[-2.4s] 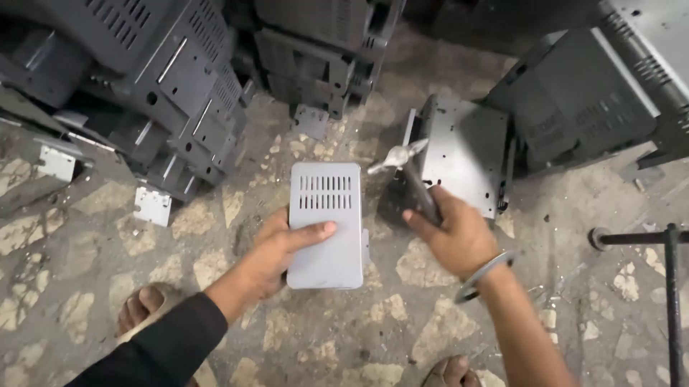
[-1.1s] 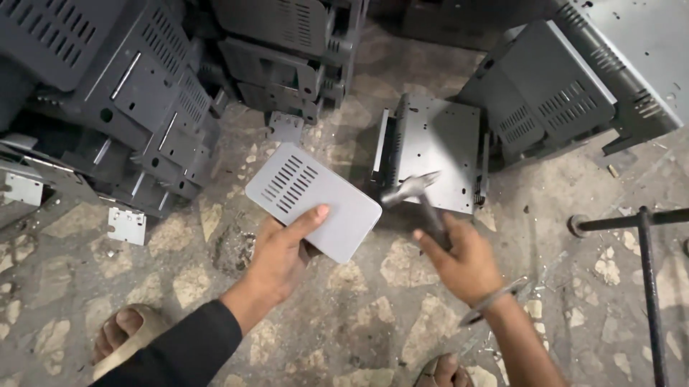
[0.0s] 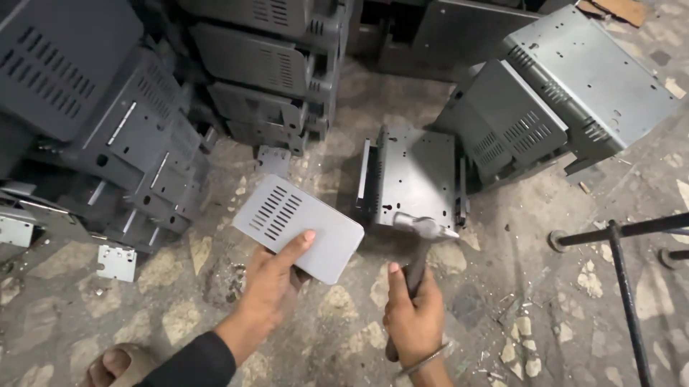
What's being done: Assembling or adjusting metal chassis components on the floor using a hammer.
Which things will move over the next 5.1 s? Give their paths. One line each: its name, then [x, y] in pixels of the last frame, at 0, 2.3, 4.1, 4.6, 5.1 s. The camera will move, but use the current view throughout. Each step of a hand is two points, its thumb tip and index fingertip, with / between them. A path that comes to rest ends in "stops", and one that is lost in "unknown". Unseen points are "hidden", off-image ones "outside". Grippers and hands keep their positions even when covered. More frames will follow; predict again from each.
hammer: [418, 256] outside hidden hidden [403, 323]
gray vented metal chassis: [298, 229] outside hidden hidden hidden
gray vented metal chassis: [418, 180] [418, 180] [436, 171] [370, 236] [279, 222]
left hand: [303, 238]/[302, 226] outside [417, 168]/[403, 181] [371, 275]/[363, 251] [332, 274]/[323, 263]
right hand: [382, 270]/[389, 281] outside unknown

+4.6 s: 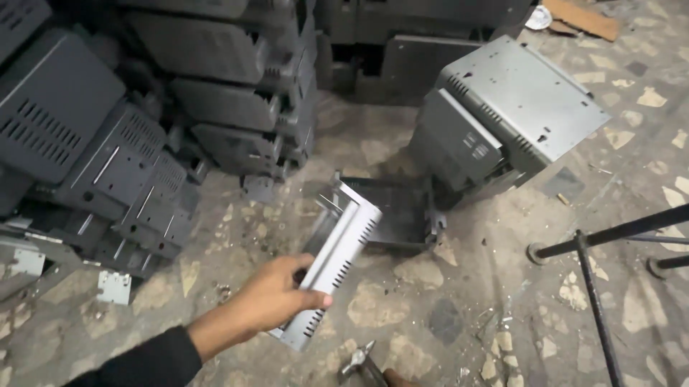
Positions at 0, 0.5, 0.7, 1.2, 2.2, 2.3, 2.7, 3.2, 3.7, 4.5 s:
hammer: hidden [387, 348] [364, 293] [288, 294] [355, 288] [386, 281] [377, 274] [354, 268] [344, 278] [362, 205]
gray vented metal chassis: [326, 264] [263, 252] [286, 236] [253, 249] [249, 251] [248, 251] [246, 250] [251, 247] [249, 250] [266, 307]
left hand: [329, 302]/[327, 278] [311, 300]/[305, 289] [315, 291]/[310, 275] [235, 232]/[257, 233] [228, 239]/[245, 237] [227, 240]/[244, 237] [225, 239]/[242, 238] [228, 239]/[247, 239] [230, 243]/[245, 251] [257, 282]/[273, 278]

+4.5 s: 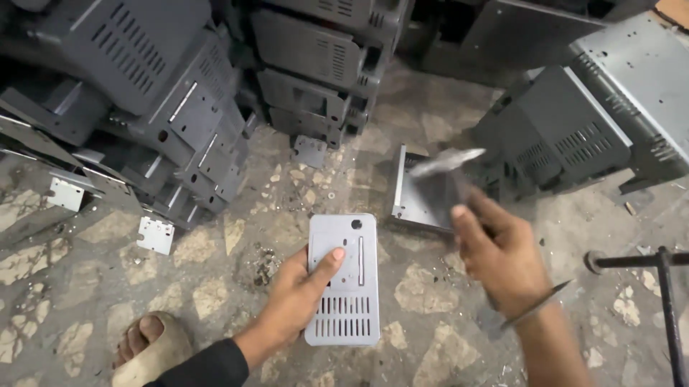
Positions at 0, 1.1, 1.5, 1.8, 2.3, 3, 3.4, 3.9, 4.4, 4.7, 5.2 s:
hammer: [461, 186] [412, 237] [423, 271] [439, 299] [433, 310] [463, 317] [478, 325] [464, 322] [491, 321] [519, 326] [508, 306]
gray vented metal chassis: [342, 279] [329, 263] [278, 214] [301, 208] [270, 188] [270, 188] [267, 190] [290, 205] stops
gray vented metal chassis: [431, 196] [431, 196] [431, 196] [431, 196] [431, 196] [400, 244] [403, 249] [403, 249] [439, 268] [433, 280] [438, 264]
left hand: [337, 252]/[346, 249] [323, 240]/[329, 244] [320, 273]/[318, 262] [286, 262]/[286, 259] [368, 250]/[373, 218] [407, 314]/[402, 286] [317, 179]/[300, 177] [374, 204]/[374, 199] [448, 263]/[440, 262] [429, 242]/[413, 252] [436, 326]/[433, 310]
right hand: [444, 224]/[445, 199] [409, 259]/[416, 227] [422, 294]/[427, 271] [434, 319]/[438, 301] [432, 330]/[436, 314] [456, 338]/[463, 326] [474, 352]/[482, 337] [457, 345]/[466, 332] [483, 344]/[488, 334] [511, 343]/[518, 330] [507, 325]/[503, 305]

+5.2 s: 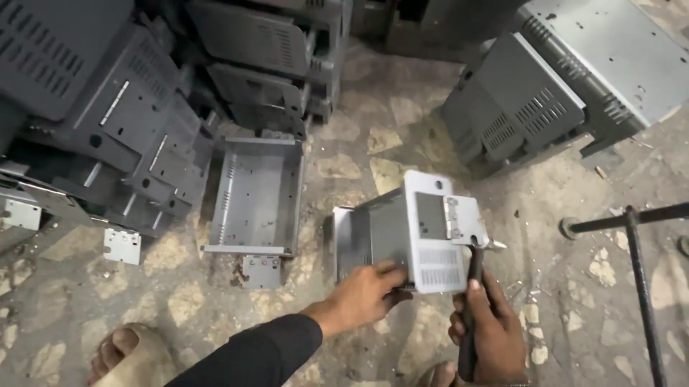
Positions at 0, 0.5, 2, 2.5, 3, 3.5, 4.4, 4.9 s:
hammer: [475, 269] [426, 254] [510, 291] [457, 285] [500, 247] [521, 154] [478, 234] [488, 251]
gray vented metal chassis: [407, 236] [352, 242] [369, 217] [366, 213] [376, 215] [394, 228] [395, 226] [397, 211]
left hand: [406, 298]/[403, 282] [318, 223]/[349, 213] [355, 191]/[357, 190] [353, 189]/[354, 189] [364, 191]/[363, 195] [396, 198]/[397, 199] [361, 212]/[376, 212] [415, 218]/[408, 218]
right hand: [474, 287]/[471, 269] [430, 281]/[441, 245] [487, 317]/[520, 294] [449, 310]/[472, 284] [502, 281]/[501, 245] [508, 181]/[511, 152] [475, 252]/[477, 232] [485, 276]/[487, 248]

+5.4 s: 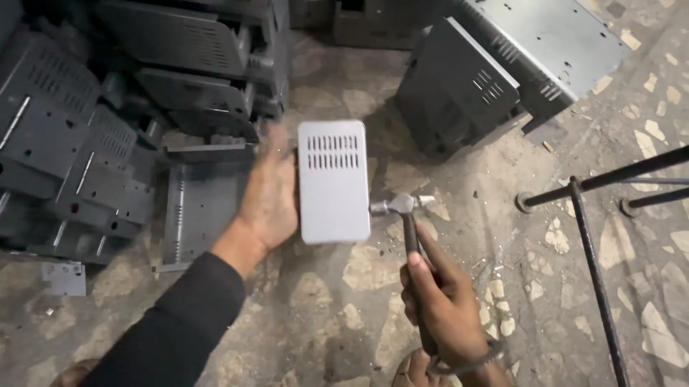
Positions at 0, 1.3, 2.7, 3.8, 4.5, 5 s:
hammer: [410, 233] [423, 220] [490, 148] [479, 126] [445, 172] [479, 173]
gray vented metal chassis: [333, 181] [322, 171] [321, 157] [356, 220] stops
left hand: [298, 141]/[327, 146] [317, 149]/[311, 145] [311, 139]/[300, 148] [359, 196]/[360, 196] stops
right hand: [413, 260]/[415, 224] [422, 246]/[434, 210] [470, 178]/[482, 146] [476, 159]/[491, 115] [454, 195]/[456, 161] [456, 201]/[464, 173]

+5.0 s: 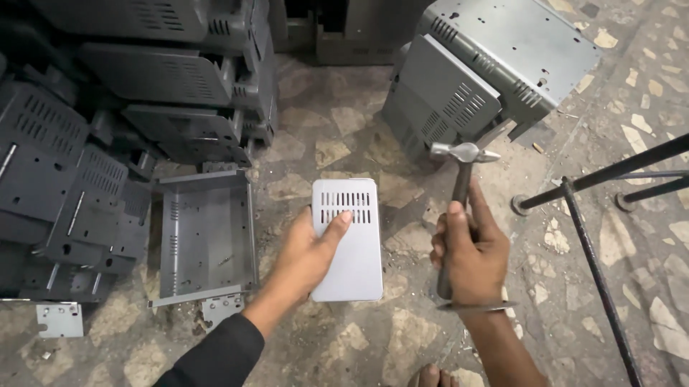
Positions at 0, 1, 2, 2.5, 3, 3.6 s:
hammer: [461, 185] [412, 256] [401, 254] [391, 253] [354, 213] [366, 258]
gray vented metal chassis: [205, 238] [205, 238] [205, 238] [234, 274] [242, 282] [242, 282]
gray vented metal chassis: [347, 239] [215, 206] [200, 226] [270, 220] [270, 215] [225, 226]
left hand: [346, 214]/[347, 213] [166, 190]/[125, 198] [157, 257]/[132, 264] [240, 229]/[215, 209] [237, 220]/[207, 208] [265, 202]/[238, 179]
right hand: [442, 214]/[448, 185] [411, 278]/[412, 250] [407, 278]/[408, 254] [388, 278]/[394, 258] [336, 236]/[344, 229] [350, 280]/[357, 277]

